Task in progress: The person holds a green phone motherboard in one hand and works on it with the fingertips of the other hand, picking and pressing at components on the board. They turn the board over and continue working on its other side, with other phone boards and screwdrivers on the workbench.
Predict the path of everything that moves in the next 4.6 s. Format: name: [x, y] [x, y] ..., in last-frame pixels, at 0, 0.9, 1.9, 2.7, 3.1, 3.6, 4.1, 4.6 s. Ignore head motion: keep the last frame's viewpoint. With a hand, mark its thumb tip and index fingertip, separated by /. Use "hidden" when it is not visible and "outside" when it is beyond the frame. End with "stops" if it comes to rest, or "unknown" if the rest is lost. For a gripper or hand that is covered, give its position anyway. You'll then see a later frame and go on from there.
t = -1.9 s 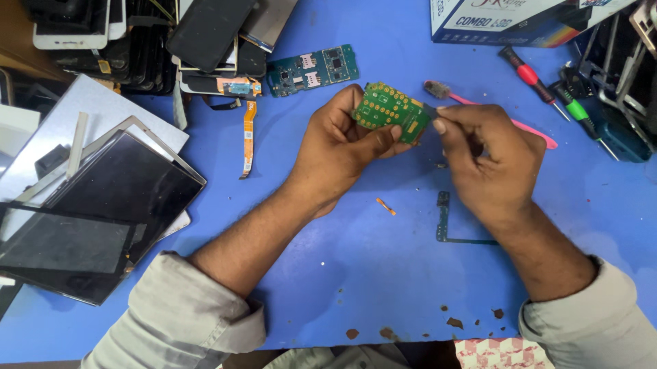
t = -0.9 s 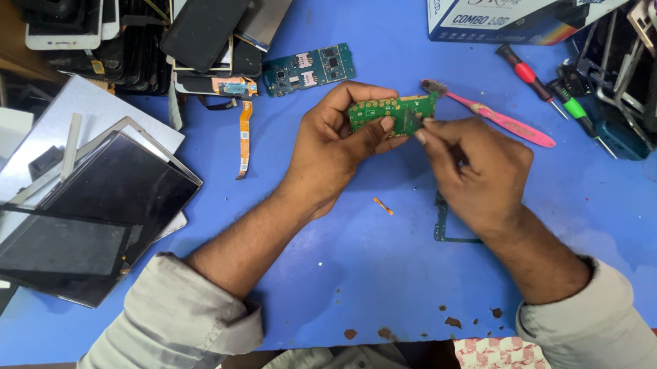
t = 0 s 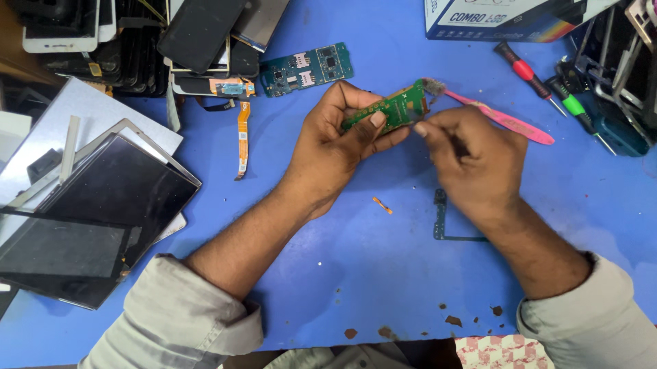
green phone motherboard: [387, 111] [388, 112] [389, 118] [388, 121] [391, 127] stops
small metal scraper blade: [417, 119] [433, 106] [427, 113] [422, 117] [422, 117] [421, 118] stops
left hand: [378, 114]/[382, 106] [383, 119]/[404, 91] [389, 123]/[404, 101] [388, 125]/[406, 102] [392, 130]/[411, 108] stops
right hand: [424, 124]/[437, 129] [436, 110]/[443, 117] [434, 116]/[442, 122] [427, 122]/[437, 125] stops

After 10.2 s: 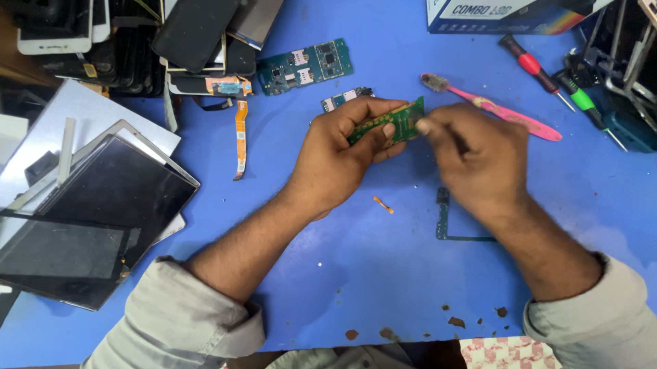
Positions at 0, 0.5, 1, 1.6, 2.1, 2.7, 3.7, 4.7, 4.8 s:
green phone motherboard: [389, 124] [390, 125] [388, 126] [388, 126] [390, 131] [395, 133] [397, 138] stops
left hand: [389, 127]/[408, 110] [389, 128]/[407, 111] [388, 128]/[406, 111] [388, 130]/[407, 113] [390, 138]/[399, 123] [398, 139]/[396, 125] [401, 137]/[399, 125] stops

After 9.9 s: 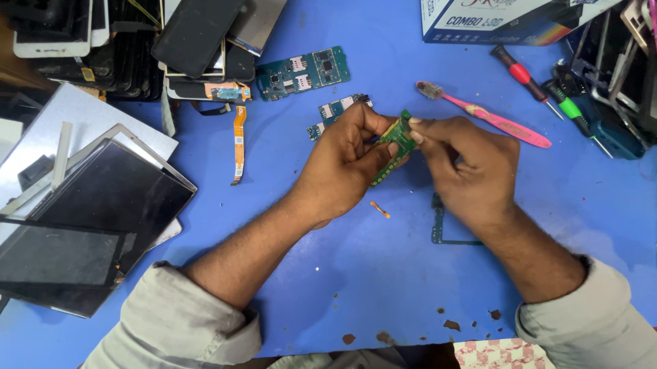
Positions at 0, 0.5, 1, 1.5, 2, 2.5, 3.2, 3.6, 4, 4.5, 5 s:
left hand: [394, 146]/[394, 133] [401, 155]/[392, 141] [402, 156]/[390, 144] [402, 155]/[391, 144] [403, 157]/[394, 144] [399, 157]/[393, 146] [395, 157]/[388, 146] [391, 154]/[385, 143] [391, 155]/[385, 144] [393, 158]/[389, 139] [390, 161]/[399, 125]
right hand: [418, 132]/[418, 124] [413, 142]/[416, 134] [420, 139]/[424, 133] [420, 141]/[422, 136] [418, 143]/[419, 136] [413, 147]/[411, 141] [412, 146]/[408, 133] [414, 139]/[408, 127] [408, 150]/[403, 136] [417, 142]/[408, 131] [417, 144]/[416, 133]

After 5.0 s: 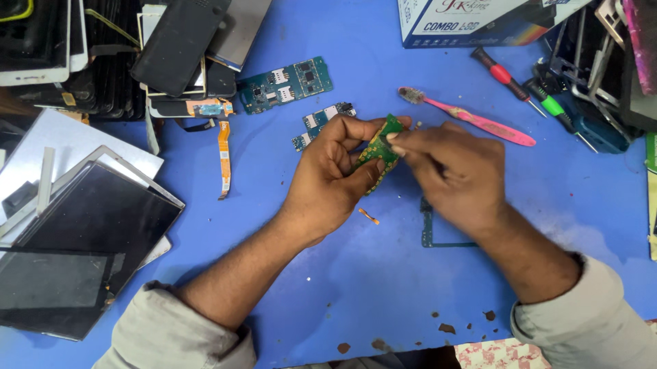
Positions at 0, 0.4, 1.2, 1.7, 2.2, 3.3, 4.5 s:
small metal scraper blade: [401, 141] [402, 144] [425, 132] [421, 140] [413, 137] [412, 130] [409, 135]
left hand: [380, 166]/[386, 130] [380, 164]/[388, 132] [379, 164]/[388, 137] [375, 164]/[381, 128] [377, 161]/[389, 123] [370, 160]/[372, 96] [382, 159]/[388, 120]
right hand: [406, 148]/[404, 137] [403, 147]/[396, 138] [435, 123]/[437, 125] [436, 132]/[433, 135] [417, 134]/[420, 127] [413, 134]/[423, 130] [414, 137]/[421, 133]

